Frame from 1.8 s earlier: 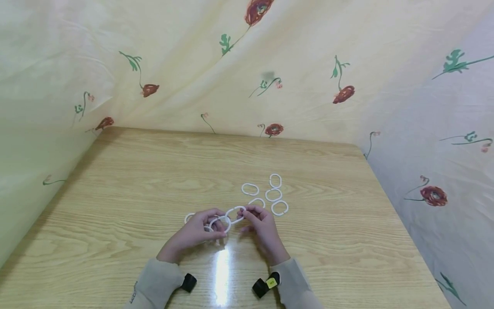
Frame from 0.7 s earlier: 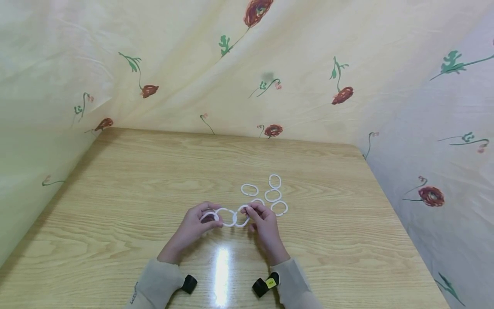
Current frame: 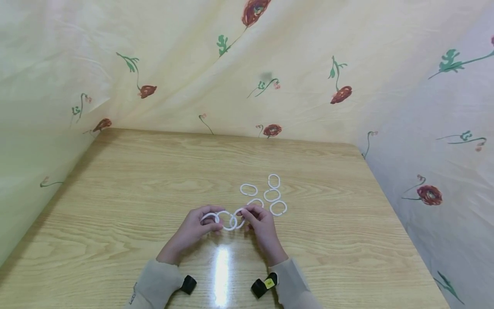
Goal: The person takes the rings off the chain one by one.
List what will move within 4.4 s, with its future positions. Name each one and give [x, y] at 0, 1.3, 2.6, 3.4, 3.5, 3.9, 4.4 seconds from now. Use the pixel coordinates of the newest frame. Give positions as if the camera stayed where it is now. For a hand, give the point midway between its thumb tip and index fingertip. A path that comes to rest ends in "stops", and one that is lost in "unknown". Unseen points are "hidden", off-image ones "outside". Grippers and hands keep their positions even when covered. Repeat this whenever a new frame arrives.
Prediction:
white plastic ring: [239, 219] [240, 217] [254, 190] [257, 178] stops
right hand: [248, 211] [248, 213] [269, 185] [269, 176] [269, 177] [273, 178] [242, 210]

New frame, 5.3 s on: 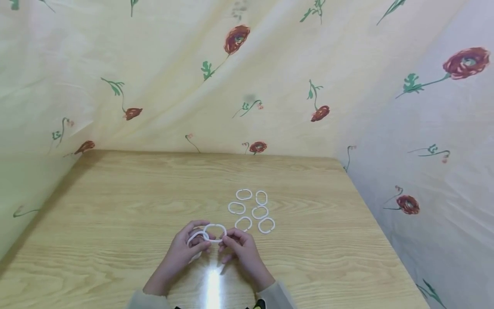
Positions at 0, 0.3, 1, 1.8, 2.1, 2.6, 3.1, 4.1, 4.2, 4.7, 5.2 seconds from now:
white plastic ring: [198, 239] [199, 237] [206, 234] [204, 231] [204, 230] [207, 230] [207, 231] [204, 228] stops
white plastic ring: hidden hidden [198, 247] [202, 237] [202, 238] [204, 237] [204, 238] [202, 237] stops
white plastic ring: hidden hidden [195, 252] [203, 241] hidden hidden hidden [200, 242] [200, 242] [198, 240] [197, 239]
left hand: [218, 234] [217, 234] [213, 232] [210, 228] [210, 229] [210, 230] [210, 231] [207, 228] stops
right hand: [229, 239] [231, 236] [236, 231] [232, 230] [229, 232] [226, 234] [227, 235] [228, 234] [228, 233] [234, 227] [235, 225]

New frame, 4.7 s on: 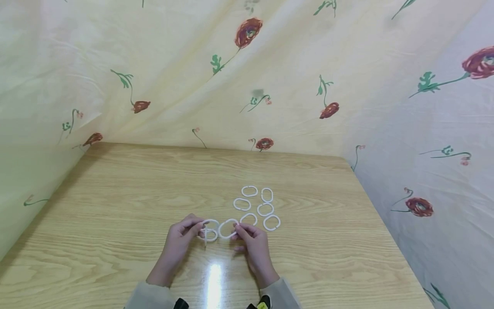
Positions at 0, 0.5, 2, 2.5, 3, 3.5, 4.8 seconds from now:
white plastic ring: [228, 228] [229, 224] [224, 217] stops
white plastic ring: [210, 225] [209, 223] [209, 221] [209, 221] [210, 221] [209, 222] [214, 214]
white plastic ring: [208, 235] [208, 235] [209, 235] [209, 234] [209, 235] [209, 235] [210, 225]
right hand: [241, 226] [242, 224] [245, 217] [241, 215] [229, 221] [223, 225] [230, 215]

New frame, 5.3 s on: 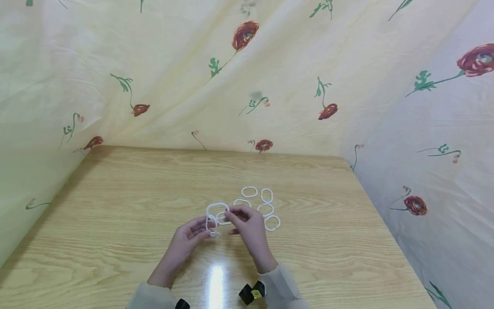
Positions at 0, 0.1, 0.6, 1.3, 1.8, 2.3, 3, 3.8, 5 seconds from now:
white plastic ring: [218, 211] [218, 211] [219, 212] [217, 217] [214, 218] [214, 219] [216, 220] [213, 222] [211, 224]
right hand: [234, 212] [234, 212] [235, 212] [231, 218] [229, 220] [230, 220] [230, 221] stops

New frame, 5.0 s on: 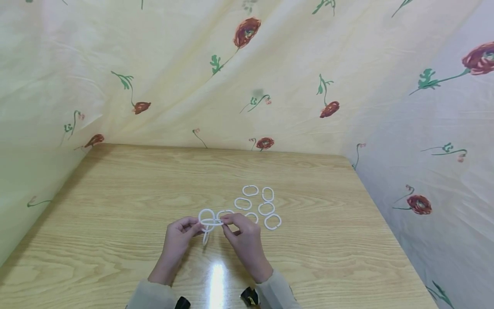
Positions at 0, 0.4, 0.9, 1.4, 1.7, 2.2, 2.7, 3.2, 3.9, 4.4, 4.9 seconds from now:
white plastic ring: [212, 222] [213, 221] [217, 219] [224, 216] [230, 214] [245, 203] [245, 196] [234, 189] [232, 186] stops
right hand: [230, 223] [232, 222] [234, 220] [238, 217] [244, 214] [262, 204] [262, 197] [250, 190] [245, 188] [246, 187] [235, 189]

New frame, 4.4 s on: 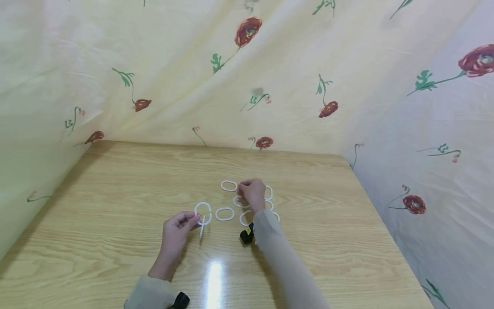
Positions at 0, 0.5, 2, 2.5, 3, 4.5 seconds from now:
white plastic ring: [203, 214] [202, 213] [209, 207] [209, 199] [210, 198] [214, 196]
white plastic ring: [202, 228] [202, 228] [206, 215] stops
right hand: [246, 186] [235, 187] [220, 200] [224, 196] [226, 198] [229, 198]

